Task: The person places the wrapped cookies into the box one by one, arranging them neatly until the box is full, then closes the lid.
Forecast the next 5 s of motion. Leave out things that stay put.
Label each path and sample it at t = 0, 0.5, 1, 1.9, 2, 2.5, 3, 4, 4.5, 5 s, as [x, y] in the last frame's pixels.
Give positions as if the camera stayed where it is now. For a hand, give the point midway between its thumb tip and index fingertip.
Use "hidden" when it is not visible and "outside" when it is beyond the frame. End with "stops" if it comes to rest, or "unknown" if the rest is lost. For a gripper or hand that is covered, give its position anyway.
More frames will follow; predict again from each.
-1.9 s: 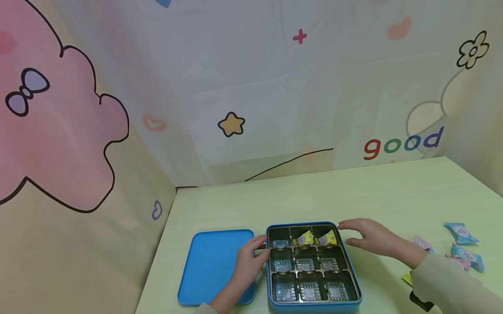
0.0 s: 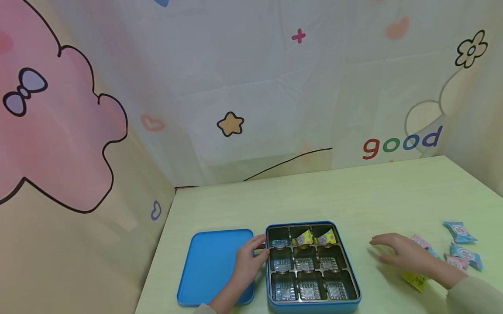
yellow wrapped cookie: [414, 280] [414, 280] [414, 280] [414, 277] [414, 277] [410, 271] [407, 265] [405, 259] [398, 251] [392, 247]
right hand: [367, 245] [374, 249] [383, 255] [397, 262] [398, 262] [395, 260] [394, 259] [401, 253] [392, 248] [388, 243]

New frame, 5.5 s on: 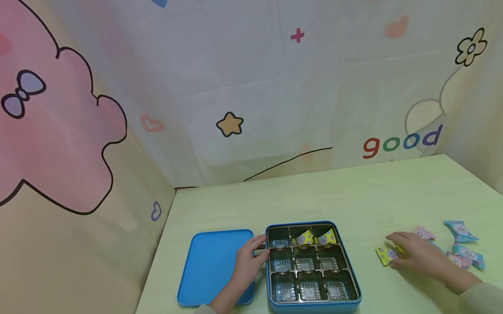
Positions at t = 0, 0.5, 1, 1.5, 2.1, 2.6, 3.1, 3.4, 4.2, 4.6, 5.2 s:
yellow wrapped cookie: [389, 255] [388, 254] [386, 249] [383, 244] [374, 240] [362, 236] [353, 232] [348, 232] [330, 230] [324, 230] [315, 229]
right hand: [380, 246] [383, 250] [382, 245] [377, 241] [368, 237] [358, 232] [349, 229] [345, 229] [328, 226] [323, 225] [315, 225]

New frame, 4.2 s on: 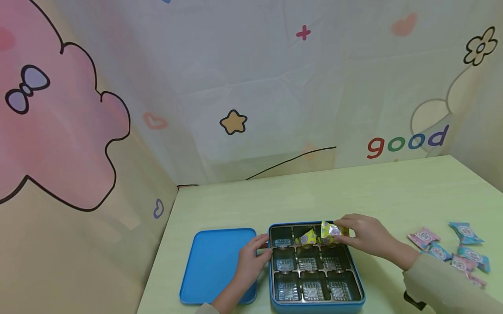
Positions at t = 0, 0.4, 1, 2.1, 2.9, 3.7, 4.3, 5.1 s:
yellow wrapped cookie: [333, 230] [327, 230] [318, 228] [300, 232] [288, 236] [283, 240] stops
right hand: [332, 226] [326, 225] [318, 225] [301, 227] [291, 232] [287, 233] [293, 231] [312, 220]

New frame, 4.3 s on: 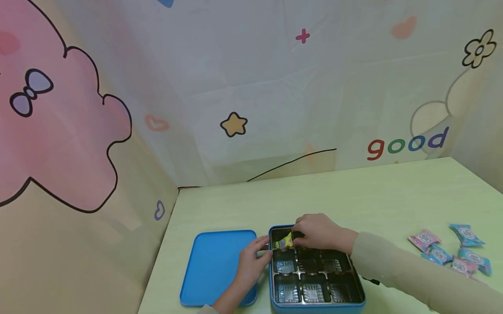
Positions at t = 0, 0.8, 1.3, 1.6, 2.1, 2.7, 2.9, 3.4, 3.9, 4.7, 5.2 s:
right hand: [293, 233] [312, 221] [319, 220] [325, 218] [337, 218] [351, 217] unknown

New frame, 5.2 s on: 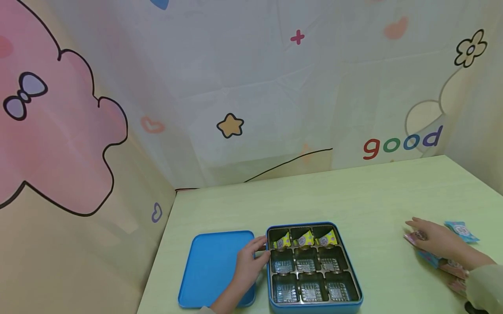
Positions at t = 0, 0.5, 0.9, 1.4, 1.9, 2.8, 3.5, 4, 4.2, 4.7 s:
pink wrapped cookie: [415, 238] [415, 238] [414, 237] [413, 235] [413, 235] [413, 232] [410, 226] [404, 223] [399, 223] [387, 222]
right hand: [400, 227] [405, 230] [405, 229] [405, 229] [408, 229] [409, 231] [406, 226] [399, 222] [394, 221] [384, 220]

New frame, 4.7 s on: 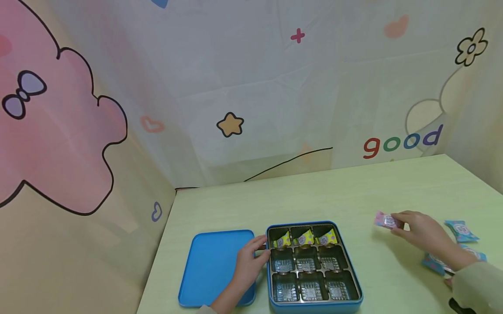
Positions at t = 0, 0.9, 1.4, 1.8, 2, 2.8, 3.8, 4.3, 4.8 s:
pink wrapped cookie: [387, 221] [373, 223] [366, 224] [360, 226] [358, 228] [347, 236] [338, 249] [336, 253] [334, 256]
right hand: [384, 220] [370, 221] [364, 221] [358, 224] [357, 225] [347, 232] [337, 243] [336, 247] [335, 249]

